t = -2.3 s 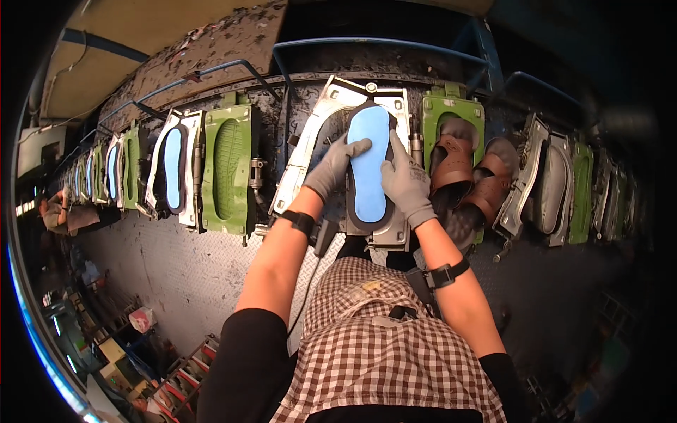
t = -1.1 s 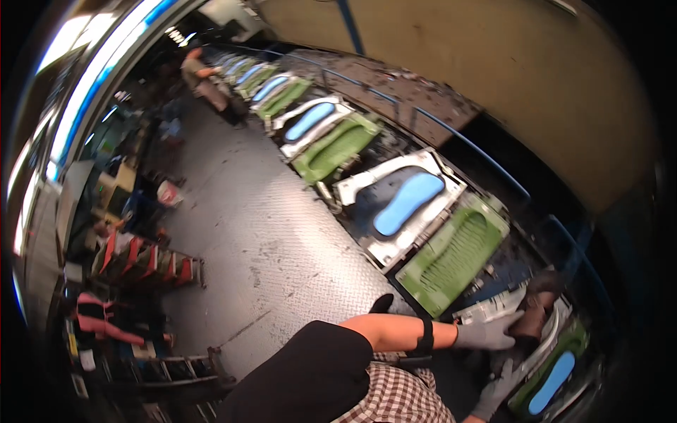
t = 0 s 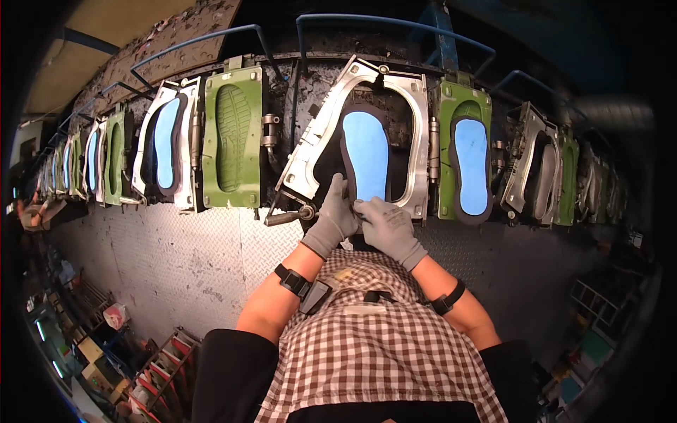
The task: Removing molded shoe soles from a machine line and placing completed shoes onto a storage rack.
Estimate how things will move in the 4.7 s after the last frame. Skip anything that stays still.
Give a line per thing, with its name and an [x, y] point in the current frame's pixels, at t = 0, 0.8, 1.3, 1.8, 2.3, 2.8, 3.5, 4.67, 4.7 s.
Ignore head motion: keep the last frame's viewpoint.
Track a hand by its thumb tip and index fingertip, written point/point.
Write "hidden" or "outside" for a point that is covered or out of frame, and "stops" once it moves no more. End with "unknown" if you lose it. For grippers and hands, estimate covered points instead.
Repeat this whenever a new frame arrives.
brown sandal upper with blue insole: [366, 159] [390, 158] [397, 143] stops
brown sandal upper with blue insole: [471, 167] [471, 167] [471, 167] [522, 167] [563, 190] [536, 159] [516, 192] [528, 175] [528, 174]
left hand: [340, 173]/[362, 179] [393, 133]/[374, 106] [441, 163]/[414, 126] [528, 183]/[512, 147] [541, 165]/[522, 155] [520, 211]/[516, 202] [533, 180]/[526, 177] [490, 235]/[495, 225] [493, 234]/[499, 225]
right hand: [367, 215]/[363, 205] [401, 168]/[413, 147] [474, 179]/[483, 157] [528, 217]/[508, 206] [571, 212]/[573, 202] [540, 193]/[537, 184] [532, 197]/[536, 183] [533, 163]/[528, 159] [533, 162]/[529, 157]

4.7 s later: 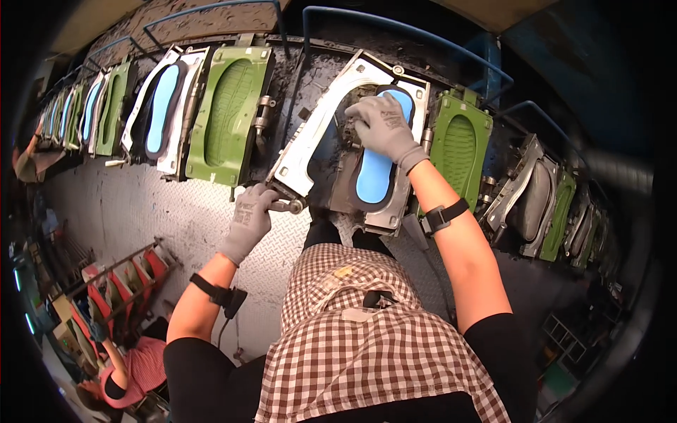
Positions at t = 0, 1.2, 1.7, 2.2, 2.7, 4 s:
brown sandal upper with blue insole: [381, 148] [380, 157] [384, 152] [371, 152] [425, 142] [425, 142]
silver hinged mold frame: [345, 137] [376, 159] [378, 148] [389, 135] stops
silver hinged mold frame: [524, 196] [524, 196] [524, 196] [524, 196] [530, 209] [519, 191]
left hand: [269, 208]/[279, 199] [345, 219]/[344, 211] [367, 217]/[375, 213] [316, 122]/[323, 127] [298, 161]/[295, 155] [527, 290]/[538, 265]
right hand: [359, 123]/[353, 117] [367, 204]/[369, 193] [366, 196]/[372, 190] [364, 105]/[370, 100] [511, 232]/[518, 222] [535, 303]/[548, 298]

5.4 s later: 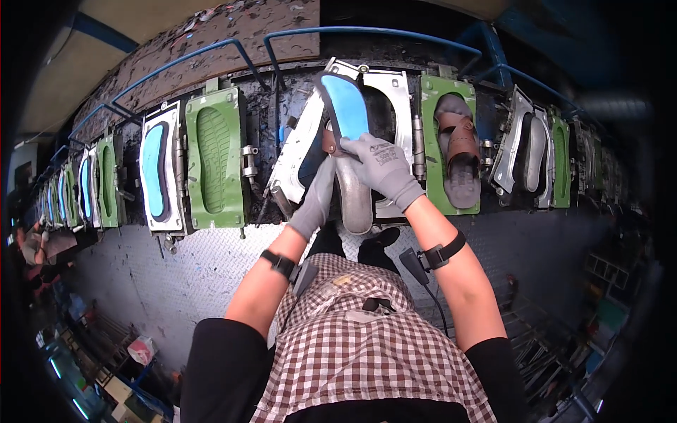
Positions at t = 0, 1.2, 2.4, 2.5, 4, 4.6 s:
brown sandal upper with blue insole: [345, 116] [369, 153] [379, 140] [381, 141] [377, 146] [374, 144]
silver hinged mold frame: [338, 143] [338, 143] [365, 143] [371, 143] [376, 151] [372, 148]
left hand: [335, 159]/[353, 163] [377, 133]/[357, 105] [336, 229]/[349, 229] [346, 233]/[360, 230] [372, 189]/[373, 183] [390, 238]/[391, 249]
right hand: [358, 154]/[353, 143] [385, 167]/[396, 141] [356, 111]/[341, 98] [358, 112]/[344, 96] [382, 192]/[384, 188] [376, 196]/[379, 192]

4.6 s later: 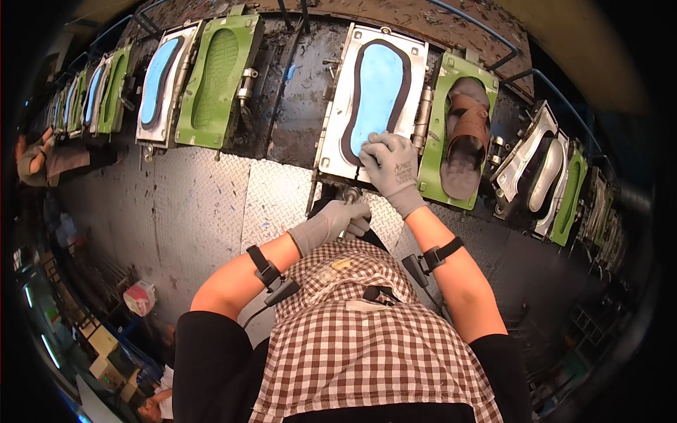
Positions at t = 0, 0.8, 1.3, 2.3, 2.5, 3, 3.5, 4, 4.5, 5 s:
brown sandal upper with blue insole: [464, 137] [464, 137] [464, 137] [508, 147] [554, 186] [576, 157] [546, 142] [503, 172] [509, 183] [524, 171]
left hand: [368, 205]/[367, 218] [305, 173]/[296, 169] [320, 76]/[330, 83] [507, 162]/[509, 131] [539, 191]/[541, 165] [536, 169]/[529, 163] [522, 202]/[505, 183] [508, 229]/[503, 218] [528, 169]/[521, 162] [547, 158]/[528, 136]
right hand: [364, 154]/[368, 151] [386, 100]/[391, 82] [375, 54]/[371, 47] [523, 196]/[526, 181] [557, 219]/[558, 212] [579, 183]/[581, 176] [543, 166]/[539, 158] [517, 223]/[513, 219] [533, 189]/[532, 173] [547, 175]/[551, 159]

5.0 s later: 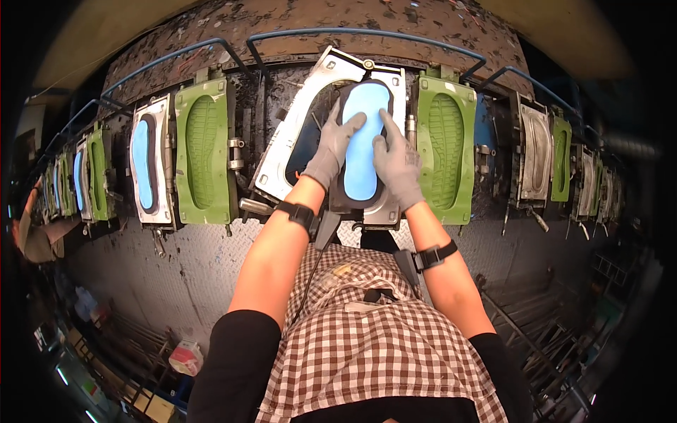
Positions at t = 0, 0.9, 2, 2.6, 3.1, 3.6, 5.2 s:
silver hinged mold frame: [333, 135] [328, 139] [366, 162] [365, 170] [362, 160] [360, 150] [360, 149]
left hand: [364, 117]/[343, 99] [277, 218]/[289, 215] [354, 189]/[356, 183] [355, 199]/[358, 194] [331, 227]/[336, 230] [362, 226]/[375, 223] [361, 241]/[380, 256]
right hand: [379, 138]/[384, 113] [338, 110]/[331, 102] [367, 182]/[366, 179] [367, 196]/[369, 193] [368, 206]/[370, 201] [363, 205]/[367, 204] [345, 189]/[334, 161]

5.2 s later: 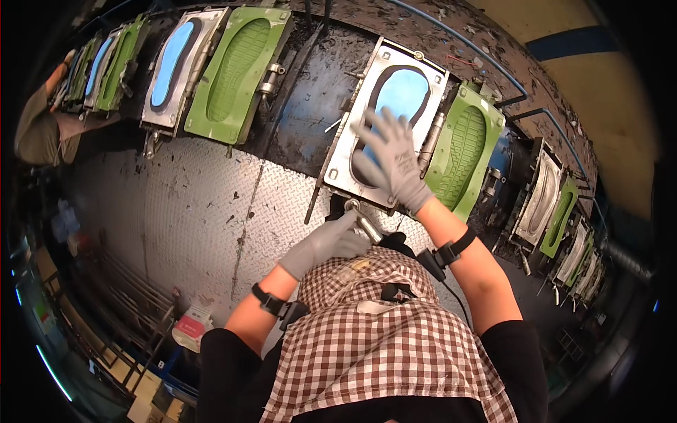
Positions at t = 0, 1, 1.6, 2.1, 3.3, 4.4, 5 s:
wheeled rack of black sandals: hidden hidden outside outside outside [437, 422] [473, 403]
left hand: [354, 209]/[365, 233] [445, 225]/[446, 220] [532, 354]/[530, 350] [530, 375]/[530, 374] [526, 412]/[527, 411] [493, 413]/[487, 421] [516, 391]/[515, 393]
right hand: [360, 150]/[361, 121] [495, 257]/[501, 245] [480, 374]/[480, 369] [480, 396]/[479, 394] outside outside [527, 415]/[524, 420]

